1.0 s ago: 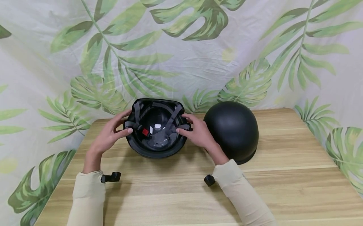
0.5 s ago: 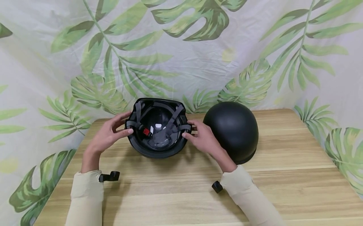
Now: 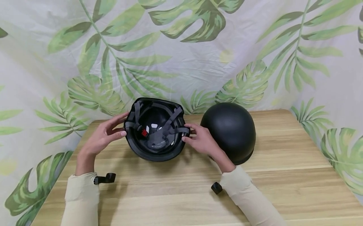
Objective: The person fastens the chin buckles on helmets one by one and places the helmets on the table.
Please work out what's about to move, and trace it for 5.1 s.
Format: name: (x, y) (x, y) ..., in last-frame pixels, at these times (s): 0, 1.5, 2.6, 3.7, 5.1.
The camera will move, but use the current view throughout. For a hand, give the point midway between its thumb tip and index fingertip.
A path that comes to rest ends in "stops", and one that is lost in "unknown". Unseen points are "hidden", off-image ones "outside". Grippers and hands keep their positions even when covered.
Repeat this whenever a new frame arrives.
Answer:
left hand: (122, 122) (127, 121) (128, 123) stops
right hand: (177, 131) (175, 137) (174, 139) (173, 141) (144, 124)

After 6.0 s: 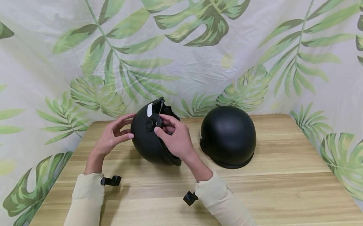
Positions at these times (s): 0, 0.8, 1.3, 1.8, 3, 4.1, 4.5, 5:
black helmet with red buckle: (153, 133) (156, 131) (159, 127) (160, 128) (161, 131) (164, 135) stops
left hand: (128, 125) (130, 122) (132, 119) (131, 118) (132, 118) (138, 122) stops
right hand: (151, 121) (167, 115) (171, 118) (177, 115) (180, 118) (176, 127) stops

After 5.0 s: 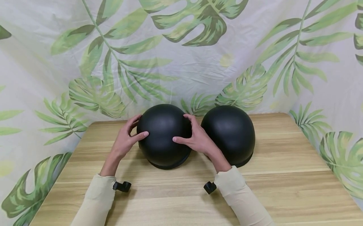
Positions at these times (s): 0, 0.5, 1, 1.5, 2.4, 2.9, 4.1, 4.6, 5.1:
left hand: (139, 123) (139, 123) (137, 123) (135, 124) (137, 121) (148, 117) (196, 114) (197, 117) (198, 122)
right hand: (173, 125) (173, 126) (171, 129) (169, 128) (173, 125) (197, 120) (233, 119) (236, 121) (237, 122)

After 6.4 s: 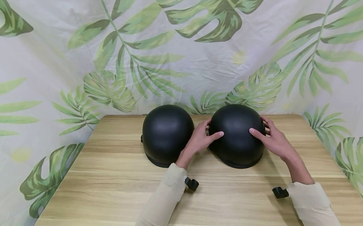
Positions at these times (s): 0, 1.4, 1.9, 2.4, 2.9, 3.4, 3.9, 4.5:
black helmet with gray straps: (237, 136) (236, 134) (236, 133) (234, 132) (234, 131) (232, 130) stops
left hand: (210, 125) (211, 120) (211, 120) (210, 118) (211, 118) (209, 115) (211, 116) (208, 110)

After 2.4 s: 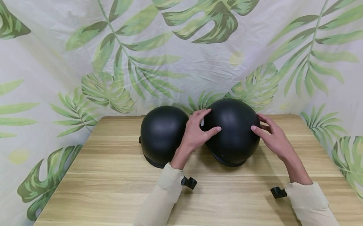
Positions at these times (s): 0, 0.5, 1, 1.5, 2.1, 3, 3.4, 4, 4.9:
black helmet with gray straps: (231, 132) (231, 131) (229, 130) (230, 130) (229, 129) (231, 129) (230, 130) (233, 130) (240, 128)
left hand: (208, 119) (209, 118) (206, 116) (208, 116) (206, 111) (209, 111) (213, 111) (217, 113) (213, 119)
right hand: (247, 120) (246, 119) (246, 120) (246, 119) (245, 120) (247, 120) (245, 121) (248, 120) (259, 114)

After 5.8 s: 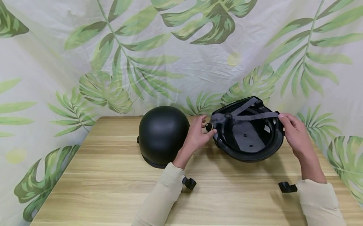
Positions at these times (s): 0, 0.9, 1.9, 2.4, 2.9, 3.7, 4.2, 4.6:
left hand: (204, 122) (206, 119) (197, 114) (197, 119) (198, 123) (195, 116) stops
right hand: (268, 117) (262, 121) (245, 112) (212, 109) (207, 115) (216, 117) (208, 118) (207, 116)

